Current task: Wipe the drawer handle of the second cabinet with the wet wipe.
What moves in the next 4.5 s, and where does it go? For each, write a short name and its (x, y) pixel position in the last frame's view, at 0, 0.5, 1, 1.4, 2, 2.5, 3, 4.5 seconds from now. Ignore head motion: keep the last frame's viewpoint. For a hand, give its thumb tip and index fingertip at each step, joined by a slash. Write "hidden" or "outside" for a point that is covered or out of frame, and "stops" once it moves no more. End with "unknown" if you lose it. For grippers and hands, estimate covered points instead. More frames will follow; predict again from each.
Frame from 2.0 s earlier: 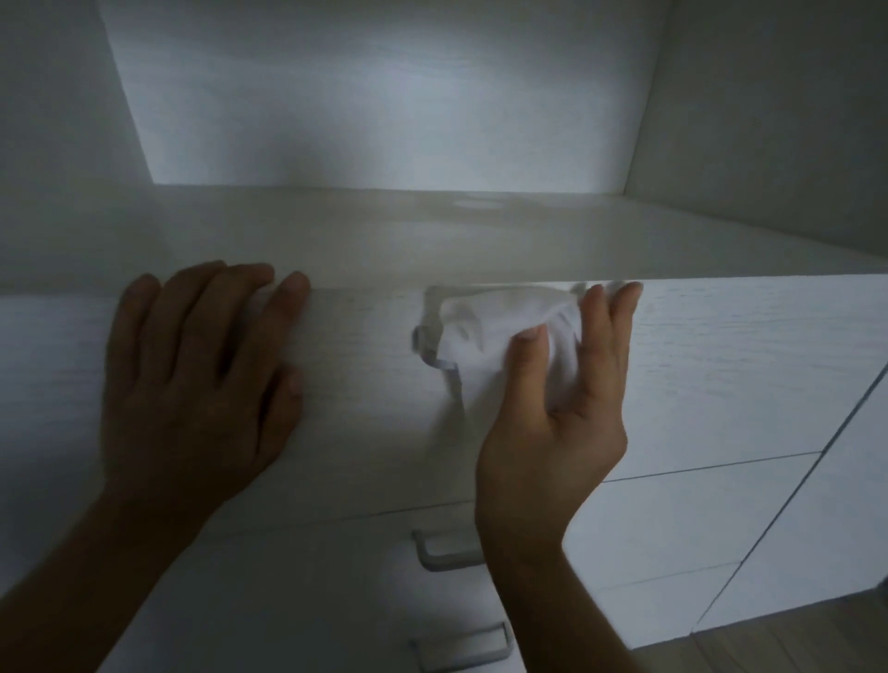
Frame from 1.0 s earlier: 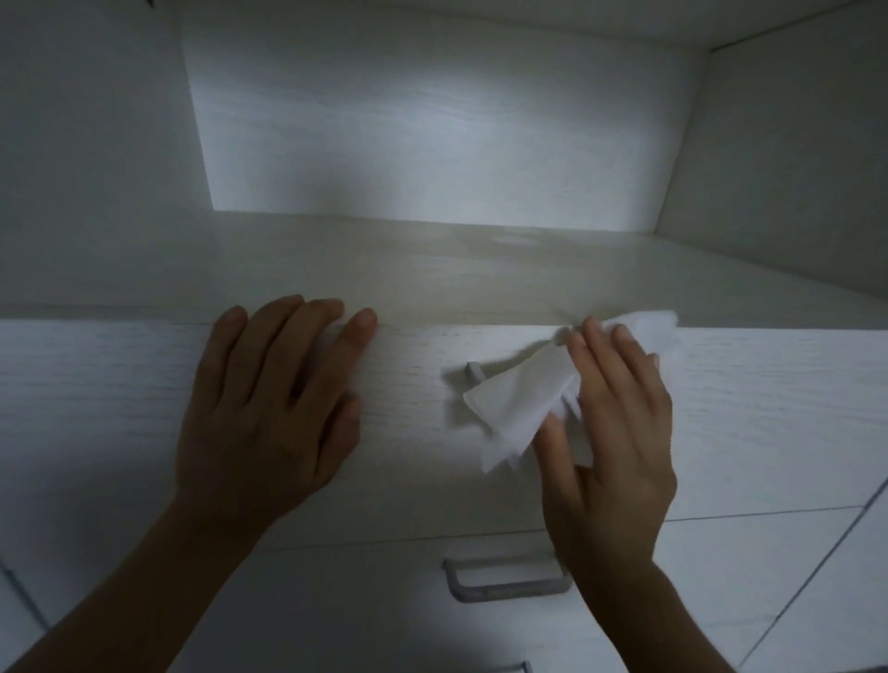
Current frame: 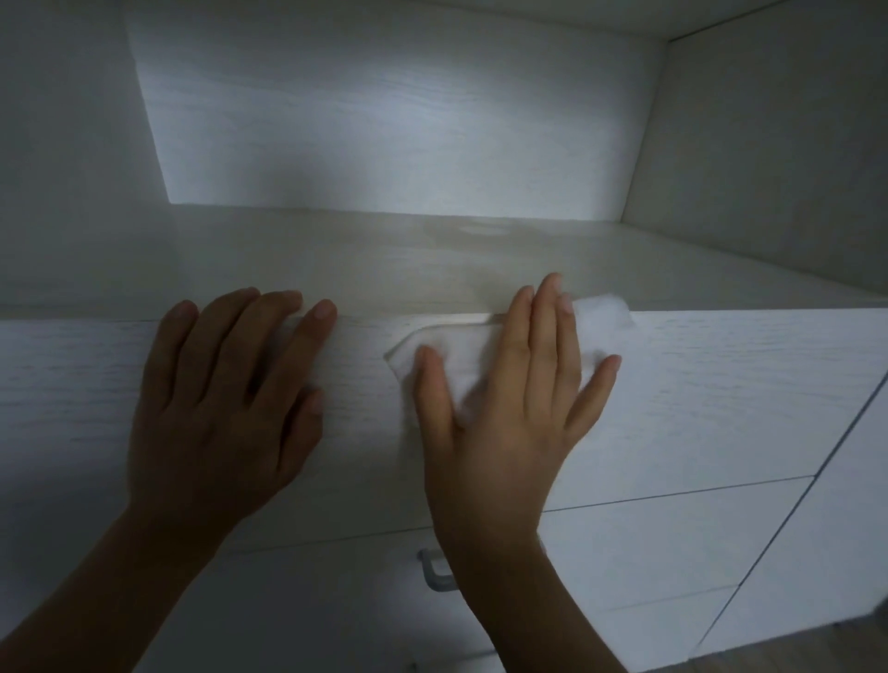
white wet wipe: (493, 354) (525, 387) (566, 351) (565, 361) (554, 369) (561, 359) (556, 362) (507, 367)
right hand: (437, 334)/(528, 282) (500, 372)/(602, 312) (468, 377)/(462, 335) (474, 387)/(462, 346) (433, 376)/(426, 341) (451, 380)/(440, 351) (452, 382)/(472, 359) (507, 370)/(519, 329)

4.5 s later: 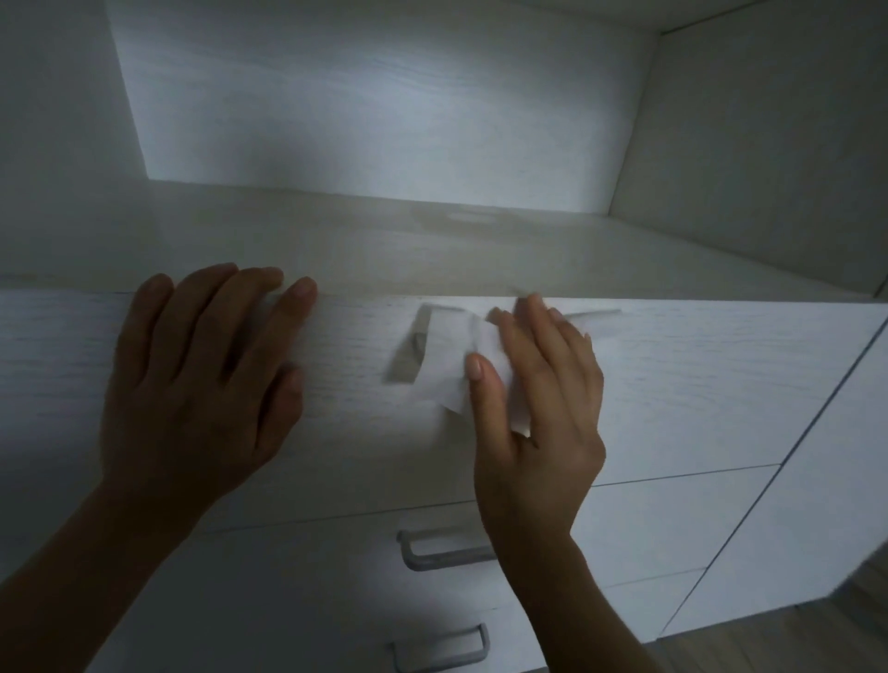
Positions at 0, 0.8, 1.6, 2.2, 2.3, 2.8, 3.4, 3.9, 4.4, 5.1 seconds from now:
white wet wipe: (488, 350) (479, 347) (460, 345) (497, 343) (498, 340) (490, 351) (504, 356) (506, 348) (482, 351) (510, 343)
right hand: (488, 352)/(502, 313) (460, 349)/(519, 299) (479, 341)/(482, 299) (418, 353)/(427, 309) (403, 348)/(407, 308) (426, 357)/(439, 303) (450, 359)/(458, 316) (422, 344)/(424, 314) (413, 329)/(413, 335) (411, 328)/(408, 319)

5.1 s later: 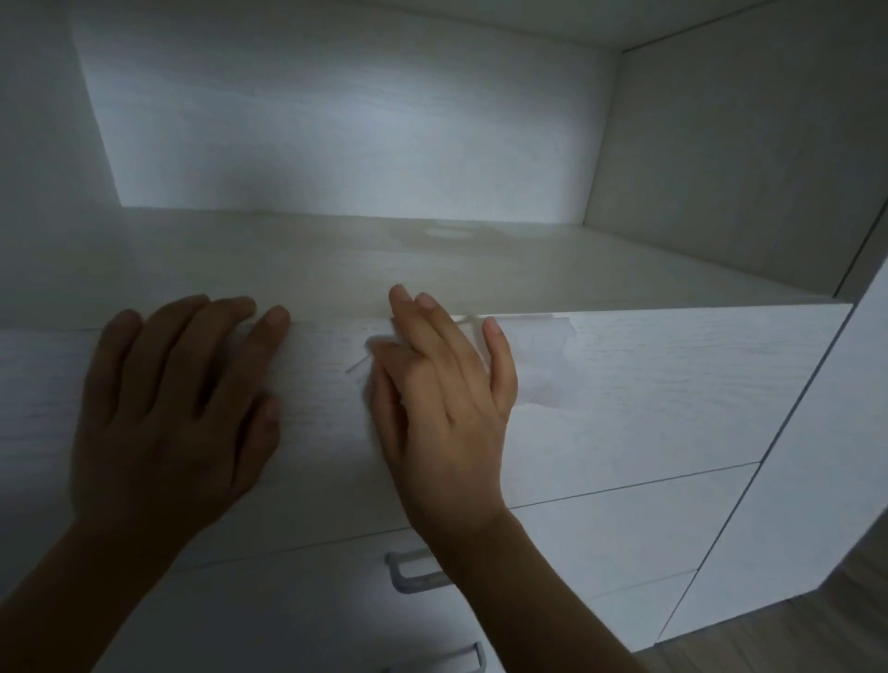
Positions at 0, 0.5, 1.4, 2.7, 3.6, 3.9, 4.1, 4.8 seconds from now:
white wet wipe: (486, 361) (467, 376) (458, 389) (446, 379) (457, 375) (441, 386) (468, 392) (403, 450)
right hand: (388, 350)/(384, 342) (408, 369)/(435, 305) (414, 383)/(448, 314) (378, 334)/(404, 291) (391, 352)/(420, 292) (413, 370)/(439, 302) (476, 371)/(495, 303) (406, 488)/(416, 413)

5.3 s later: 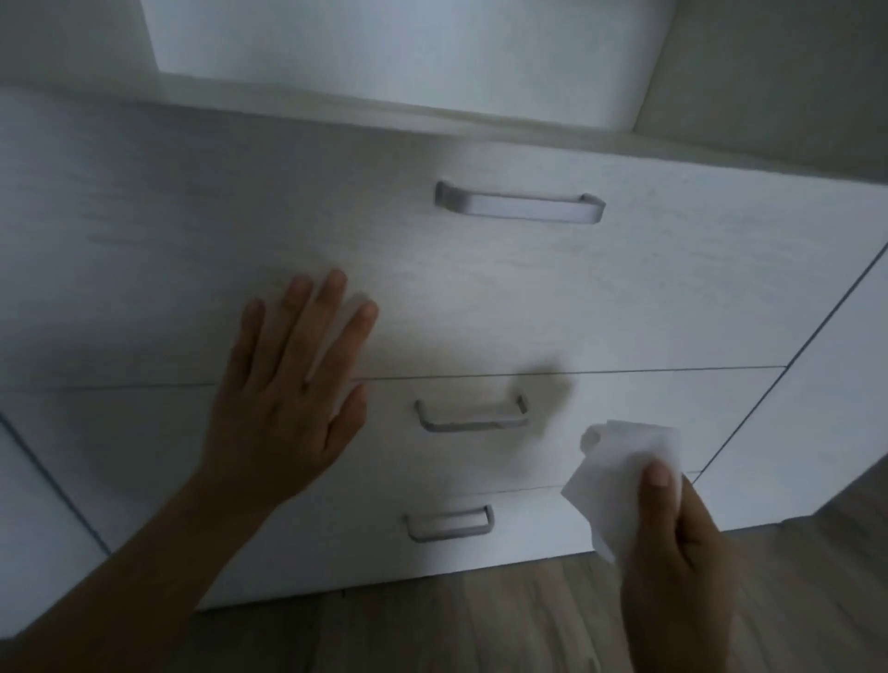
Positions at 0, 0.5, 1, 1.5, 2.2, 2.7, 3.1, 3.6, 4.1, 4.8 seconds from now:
white wet wipe: (620, 479) (530, 401) (519, 435) (455, 440) (460, 428) (460, 415) (464, 420) (465, 422) (457, 423) (448, 425)
left hand: (356, 361)/(356, 287) (347, 376)/(336, 318) (349, 381)/(333, 322) stops
right hand: (674, 482)/(611, 447) (555, 401)/(534, 384) (554, 441)/(519, 429) (421, 421)/(429, 400) (423, 426)/(438, 404) (422, 412)/(432, 396) (431, 417)/(440, 399) (432, 421)/(438, 404) (426, 416)/(437, 405) (421, 397)/(434, 418)

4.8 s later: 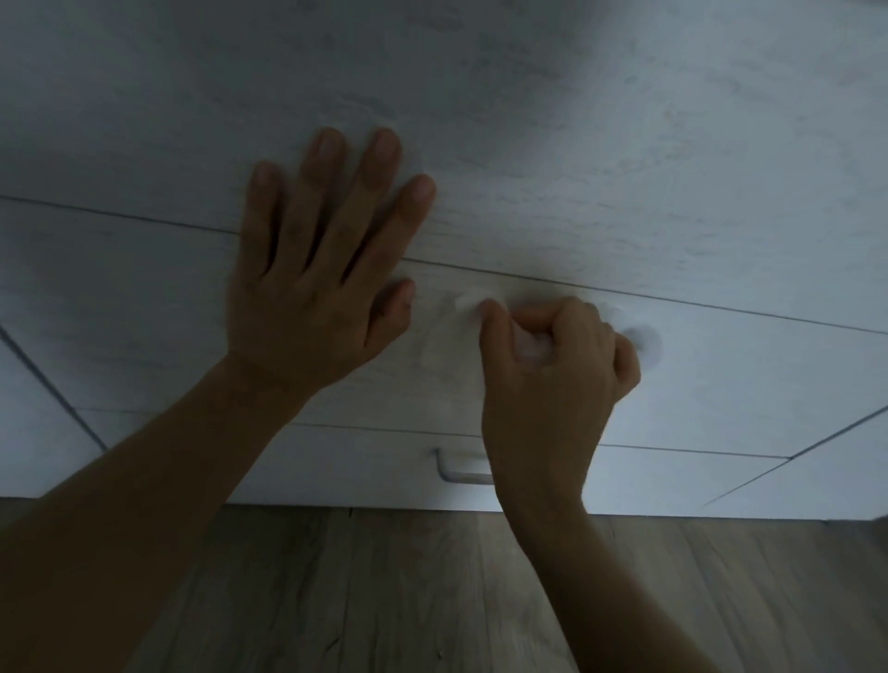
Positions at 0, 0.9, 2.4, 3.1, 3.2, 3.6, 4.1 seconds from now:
right hand: (501, 303)/(517, 334) (498, 328)/(510, 340) (497, 322)/(517, 334) (482, 336)/(514, 327) (481, 327)/(514, 335) (497, 318)/(512, 334) (497, 319)/(505, 307)

